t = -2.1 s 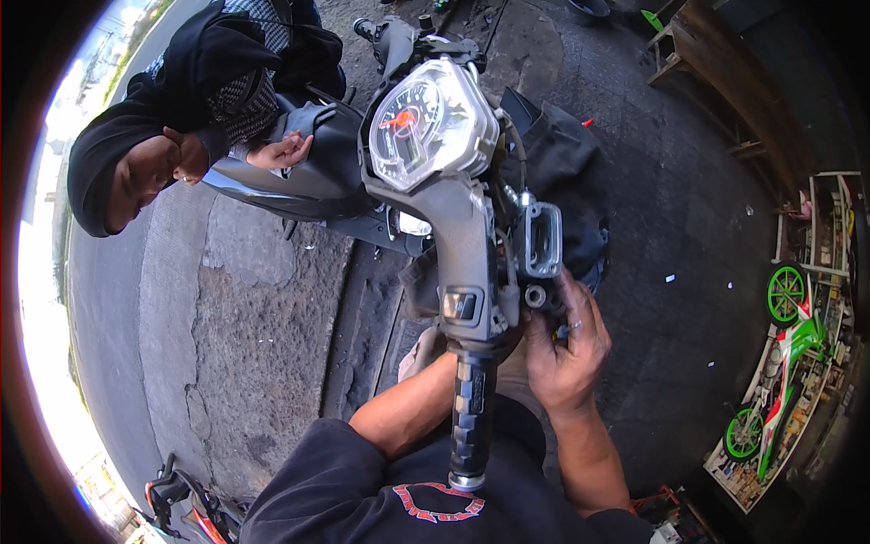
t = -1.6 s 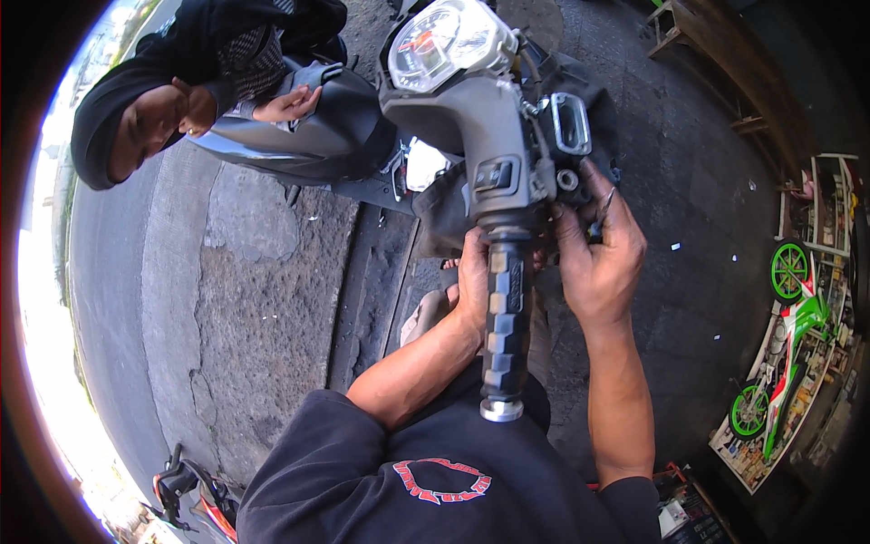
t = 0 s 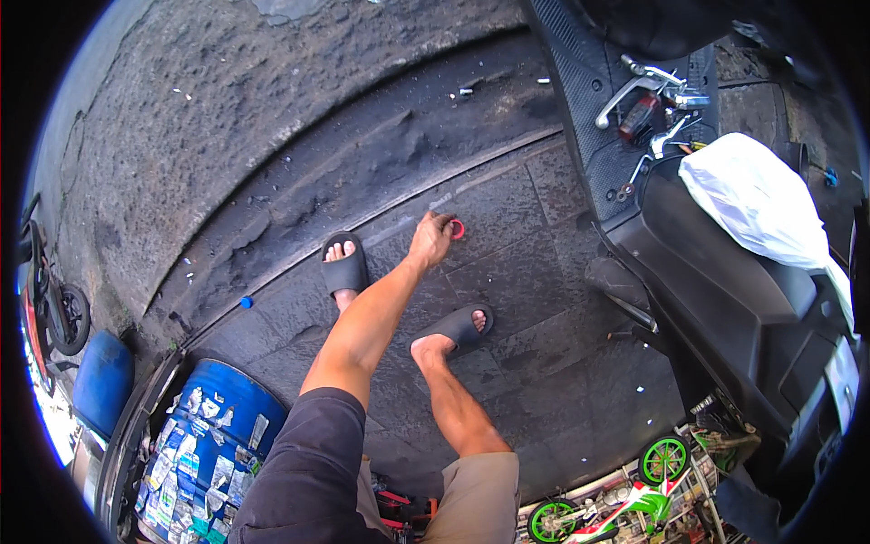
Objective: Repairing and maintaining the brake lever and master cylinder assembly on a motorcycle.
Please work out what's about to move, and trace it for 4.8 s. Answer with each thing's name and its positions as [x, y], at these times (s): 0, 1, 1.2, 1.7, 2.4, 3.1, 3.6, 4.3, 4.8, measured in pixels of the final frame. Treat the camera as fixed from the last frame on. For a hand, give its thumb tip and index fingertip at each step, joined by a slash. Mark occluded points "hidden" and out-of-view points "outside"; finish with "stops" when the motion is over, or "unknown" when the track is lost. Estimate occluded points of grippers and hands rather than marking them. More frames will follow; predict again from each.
left hand: [450, 225]/[451, 218] [438, 272]/[420, 247] [518, 396]/[511, 345] unknown

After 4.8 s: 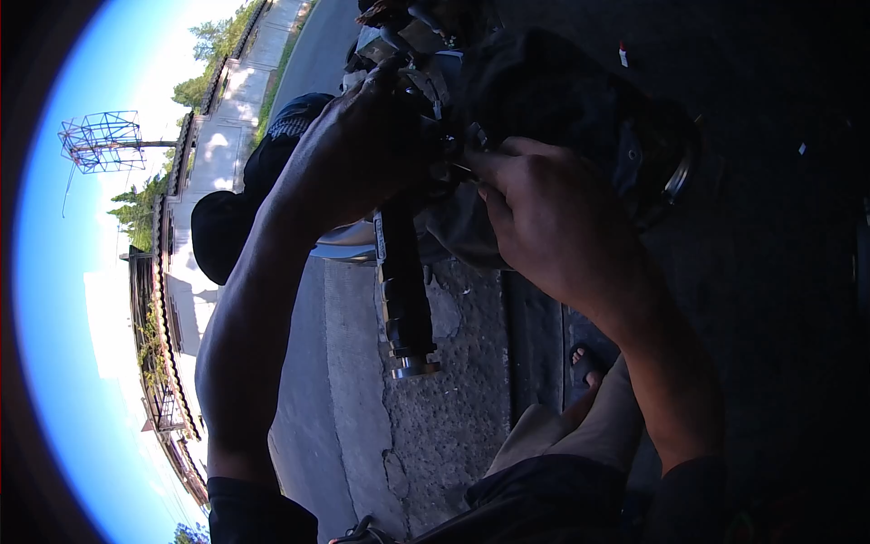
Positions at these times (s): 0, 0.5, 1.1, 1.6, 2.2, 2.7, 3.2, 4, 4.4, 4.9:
thin metal pick tool: [462, 167] [453, 137] [451, 141] [450, 140] [456, 142] [450, 139] [455, 145] [451, 153] [446, 138] [449, 142]
left hand: [429, 158]/[440, 141] [431, 162]/[428, 139] stops
right hand: [490, 186]/[477, 171] [492, 147]/[480, 138] [489, 159]/[481, 149] [482, 157]/[475, 148] [499, 161]/[491, 150] [490, 161]/[483, 155] [491, 158]/[491, 157] [485, 181]/[477, 167] [476, 169]/[466, 160] [485, 171]/[476, 163]

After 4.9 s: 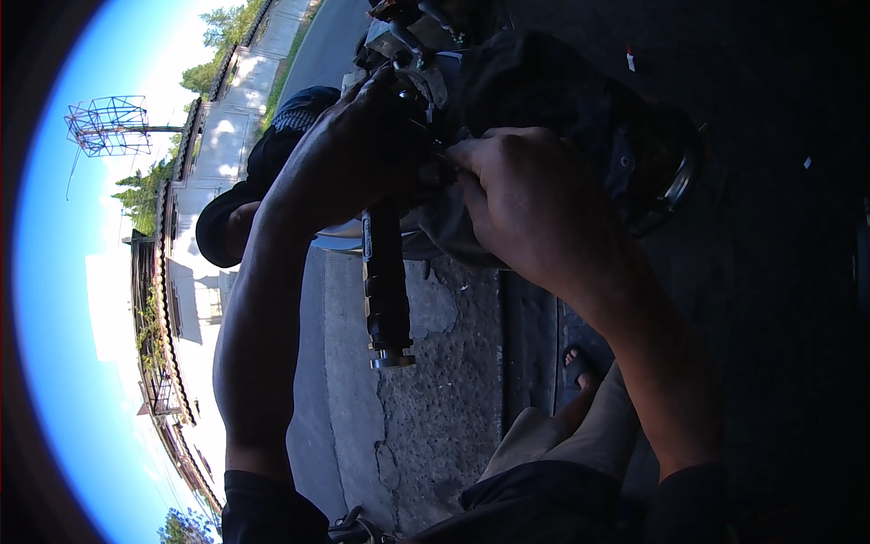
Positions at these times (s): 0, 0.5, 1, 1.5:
thin metal pick tool: [439, 147] [437, 144] [434, 164] [446, 165]
left hand: [426, 164]/[420, 139] [405, 159]/[417, 140] [403, 150]/[416, 126] [408, 144]/[416, 122]

